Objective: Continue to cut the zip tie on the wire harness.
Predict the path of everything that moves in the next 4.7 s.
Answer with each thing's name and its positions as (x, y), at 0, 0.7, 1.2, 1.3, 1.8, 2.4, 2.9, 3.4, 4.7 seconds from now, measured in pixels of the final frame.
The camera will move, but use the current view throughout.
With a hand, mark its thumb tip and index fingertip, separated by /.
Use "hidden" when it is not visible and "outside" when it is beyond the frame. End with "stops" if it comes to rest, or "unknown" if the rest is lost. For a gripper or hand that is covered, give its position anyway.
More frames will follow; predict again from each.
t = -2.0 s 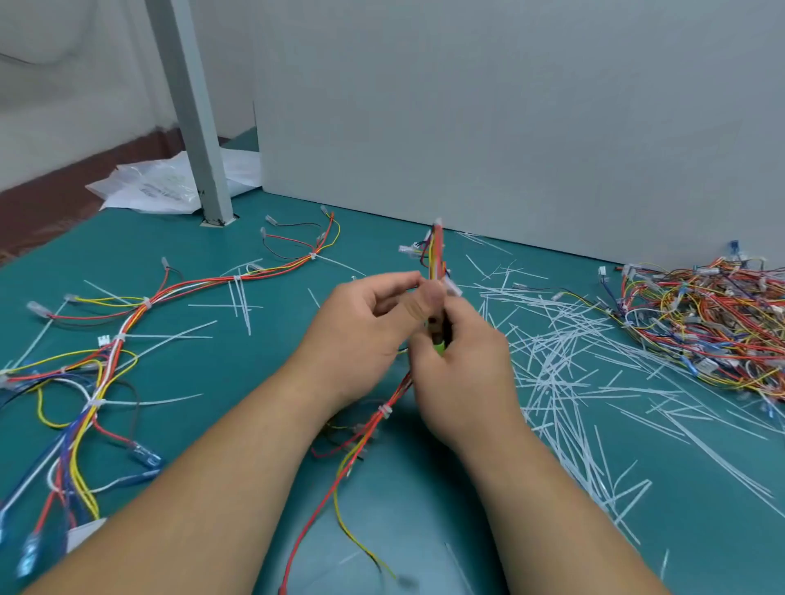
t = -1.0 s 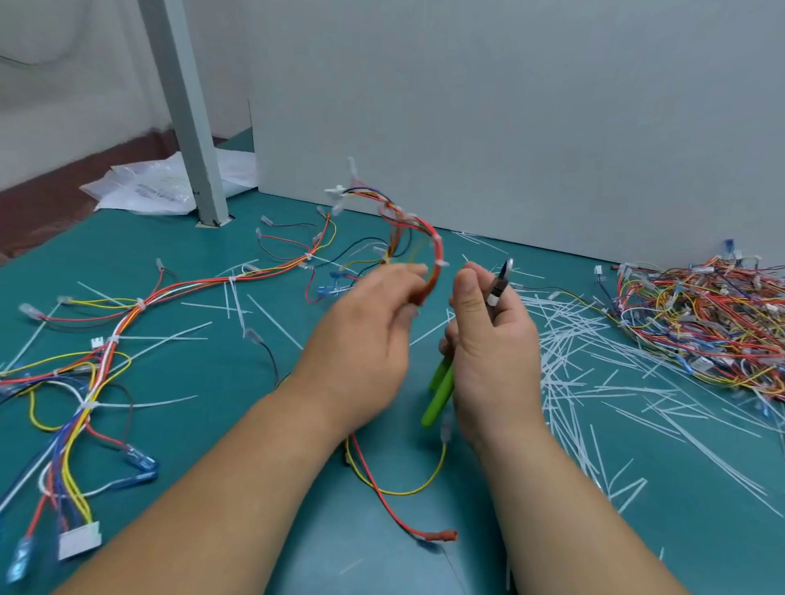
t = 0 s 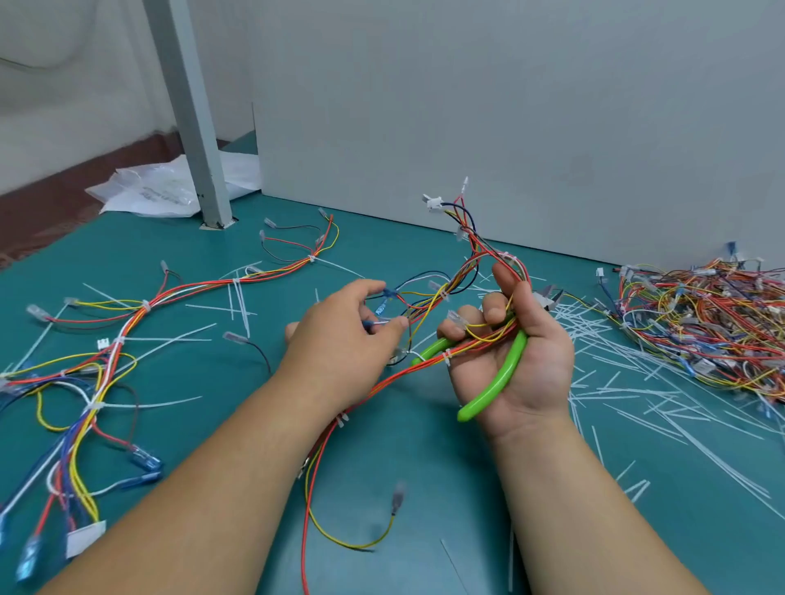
green-handled wire cutters: (514, 334) (496, 348) (501, 345) (494, 346) (486, 339) (482, 341) (477, 341) (464, 345) (500, 335)
multicolored wire harness: (464, 343) (463, 360) (436, 343) (439, 345) (439, 351) (439, 351) (428, 345) (421, 345) (439, 346)
white zip tie: (318, 297) (298, 280) (282, 266) (278, 263) (305, 265) (304, 263) (302, 258) (314, 275) (324, 265)
left hand: (402, 310)/(385, 280) (373, 287)/(373, 289) (365, 283)/(364, 286) (374, 287)/(371, 291) (399, 305)/(412, 303) (419, 302)/(420, 299) (378, 262)/(370, 251) (421, 301)/(410, 231) (391, 272)/(403, 275)
right hand: (508, 279)/(488, 266) (502, 286)/(497, 295) (510, 291)/(513, 297) (494, 289)/(494, 293) (489, 275)/(482, 270) (472, 294)/(486, 282) (460, 292)/(467, 281) (428, 292)/(440, 271) (511, 272)/(492, 264)

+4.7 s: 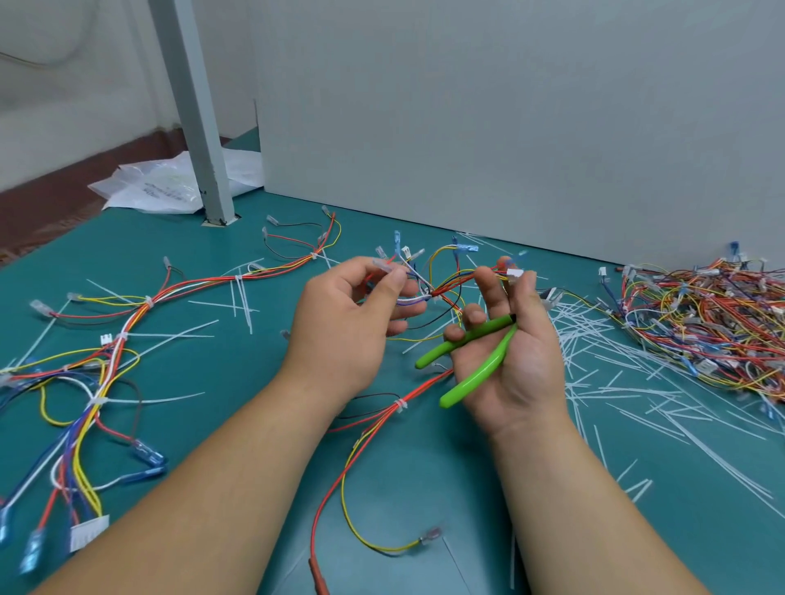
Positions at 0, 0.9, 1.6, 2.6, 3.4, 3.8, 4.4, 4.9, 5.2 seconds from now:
green-handled wire cutters: (503, 334) (477, 346) (504, 342) (481, 336) (459, 338) (464, 339) (494, 339) (476, 341) (476, 342)
multicolored wire harness: (442, 343) (428, 346) (462, 356) (436, 357) (434, 355) (436, 357) (451, 363) (448, 356) (452, 357)
white zip tie: (328, 261) hidden hidden hidden hidden hidden hidden hidden (388, 271)
left hand: (394, 269)/(406, 273) (405, 275)/(402, 235) (385, 342)/(379, 341) (370, 251)/(384, 228) (430, 285)/(403, 257) (382, 291)/(381, 275) (450, 310)/(427, 265) (422, 309)/(429, 306) (363, 270)/(426, 287)
right hand: (514, 270)/(495, 262) (451, 300)/(445, 290) (490, 301)/(507, 283) (470, 291)/(467, 263) (420, 313)/(411, 273) (436, 315)/(420, 277) (474, 302)/(495, 270) (455, 310)/(467, 276) (461, 305)/(472, 275)

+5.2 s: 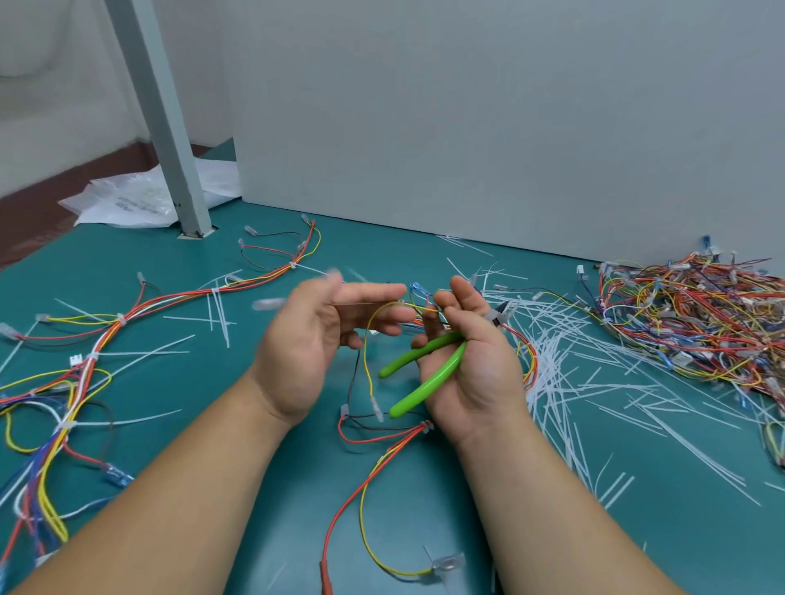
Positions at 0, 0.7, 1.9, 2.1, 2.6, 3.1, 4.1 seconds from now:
green-handled wire cutters: (454, 346) (467, 346) (459, 374) (454, 359) (474, 339) (467, 336) (465, 330)
multicolored wire harness: (429, 362) (428, 364) (406, 341) (404, 335) (405, 341) stops
white zip tie: (361, 280) (354, 270) (253, 279) (269, 250) (387, 305) (375, 288) (443, 326)
left hand: (335, 279)/(400, 293) (370, 271)/(401, 323) (310, 264)/(322, 243) (332, 263)/(350, 262) (392, 357)/(398, 361) (362, 329)/(358, 342) (425, 362)/(432, 370)
right hand: (438, 310)/(447, 279) (444, 316)/(463, 282) (458, 327)/(444, 327) (448, 327)/(453, 318) (464, 315)/(434, 284) (463, 301)/(466, 310) (462, 312)/(416, 302)

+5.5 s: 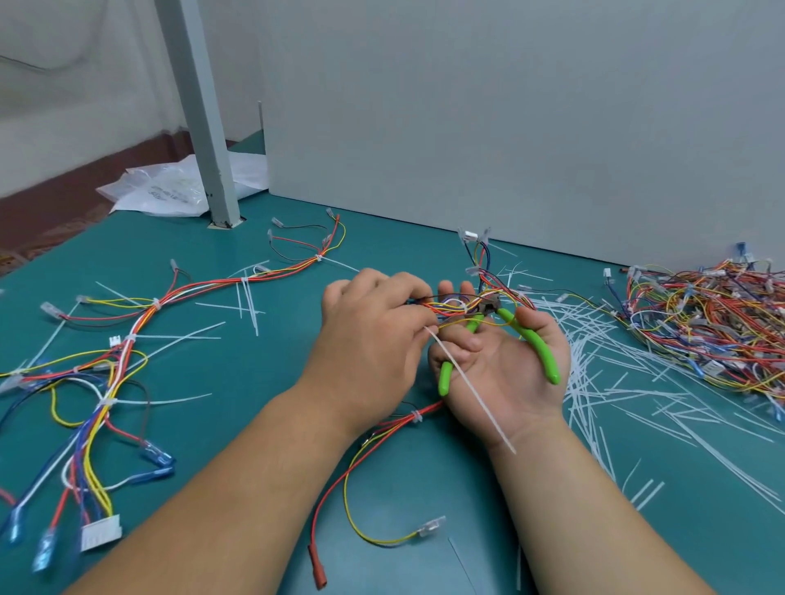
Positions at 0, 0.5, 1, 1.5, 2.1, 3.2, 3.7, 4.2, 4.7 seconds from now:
green-handled wire cutters: (494, 326) (490, 323) (486, 320) (481, 314) (433, 340) (459, 337) (477, 335) (470, 334) (423, 318)
multicolored wire harness: (448, 319) (447, 312) (430, 313) (415, 298) (407, 322) (411, 330) (416, 330) (426, 333) (398, 330)
white zip tie: (472, 390) (460, 385) (412, 313) (330, 230) (448, 293) (425, 302) (443, 309) (441, 300) (421, 256)
left hand: (428, 326)/(432, 329) (418, 310)/(423, 313) (395, 284)/(402, 284) (363, 260)/(371, 272) (406, 303)/(414, 265) (428, 307)/(425, 296) (435, 311)/(442, 334) (431, 306)/(427, 323) (390, 258)/(393, 271)
right hand: (508, 308)/(465, 290) (507, 306)/(474, 301) (493, 304)/(453, 290) (480, 281)/(451, 267) (424, 302)/(416, 299) (438, 294)/(434, 305) (457, 289)/(455, 309) (446, 292)/(441, 299) (392, 333)/(403, 309)

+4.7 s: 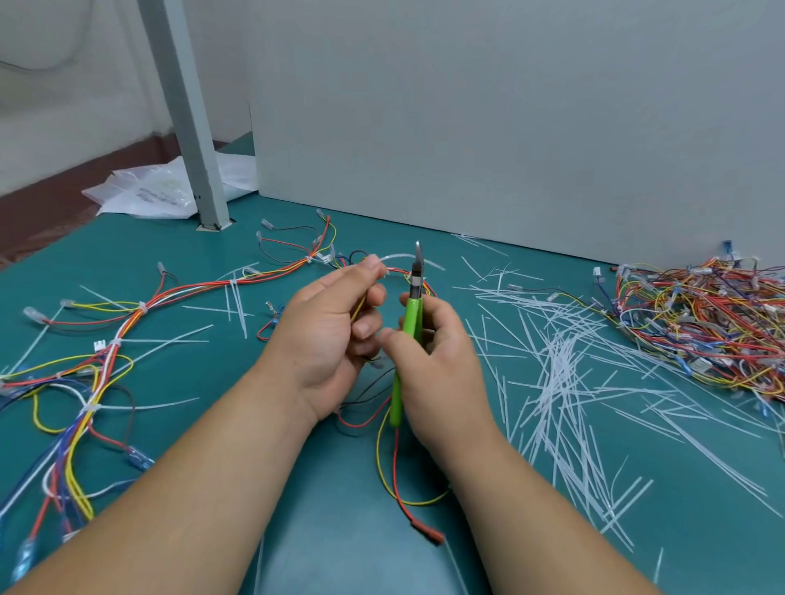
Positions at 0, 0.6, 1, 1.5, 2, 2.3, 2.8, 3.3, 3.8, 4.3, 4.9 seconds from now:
green-handled wire cutters: (411, 319) (407, 309) (412, 309) (419, 307) (410, 313) (407, 312) (406, 311) (408, 312) (433, 308) (421, 316) (416, 318)
white zip tie: (408, 256) (454, 254) (443, 256) (441, 268) (433, 279) (438, 273) (457, 271) (469, 266) (452, 255) (427, 262) (443, 216)
left hand: (377, 259)/(381, 272) (380, 266)/(384, 270) (385, 276)/(382, 288) (400, 275)/(380, 237) (381, 280)/(388, 250) (380, 273)/(388, 256) (385, 274)/(392, 261) (388, 276)/(397, 262) (398, 273)/(387, 247) (400, 282)/(416, 259) (402, 279)/(405, 262)
right hand: (380, 334)/(391, 310) (381, 329)/(404, 278) (391, 326)/(412, 277) (403, 310)/(383, 309) (391, 313)/(371, 314) (389, 316)/(373, 300) (392, 310)/(372, 307) (391, 311)/(373, 323) (429, 289)/(395, 291) (419, 301)/(387, 304) (409, 305)/(378, 298)

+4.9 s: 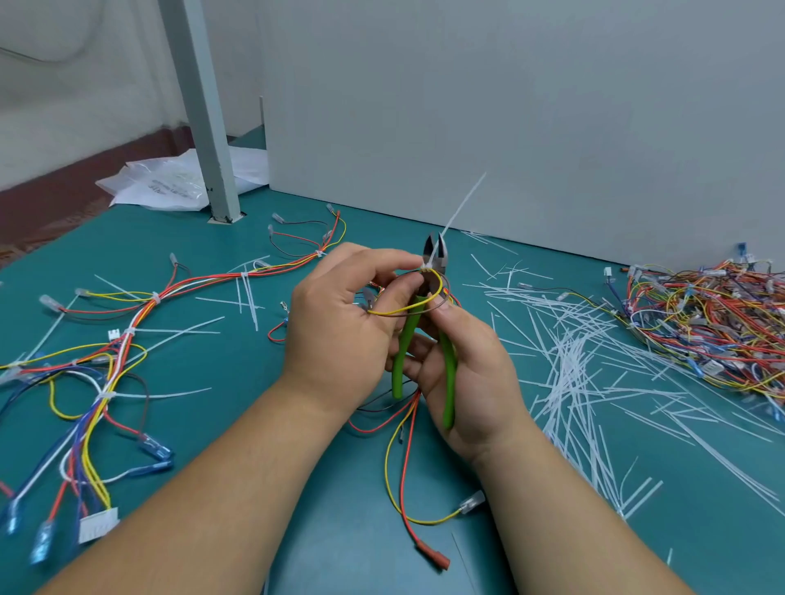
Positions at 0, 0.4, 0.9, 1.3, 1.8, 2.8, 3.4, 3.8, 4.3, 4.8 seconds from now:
green-handled wire cutters: (429, 313) (422, 306) (424, 307) (423, 308) (423, 310) (423, 311) (445, 304) (503, 296) (507, 309) (461, 314)
multicolored wire harness: (402, 331) (399, 331) (401, 331) (399, 333) (397, 334) (398, 333) (412, 328) (420, 340) (406, 333) (405, 331)
white zip tie: (459, 211) (475, 227) (473, 232) (458, 234) (454, 270) (458, 276) (525, 200) (515, 265) (480, 239) (440, 229)
left hand: (416, 274)/(419, 257) (393, 266)/(409, 259) (387, 266)/(401, 261) (405, 272)/(410, 256) (405, 270)/(415, 261) (394, 274)/(408, 261) (435, 285)/(410, 218) (457, 380)/(419, 349) (424, 323)/(391, 313) (409, 277)/(417, 281)
right hand: (423, 300)/(392, 293) (414, 308)/(390, 305) (407, 304)/(389, 298) (410, 301)/(395, 338) (405, 304)/(390, 285) (410, 308)/(390, 314) (437, 290)/(412, 278) (506, 275)/(480, 264) (502, 283)/(484, 280) (455, 289)/(430, 293)

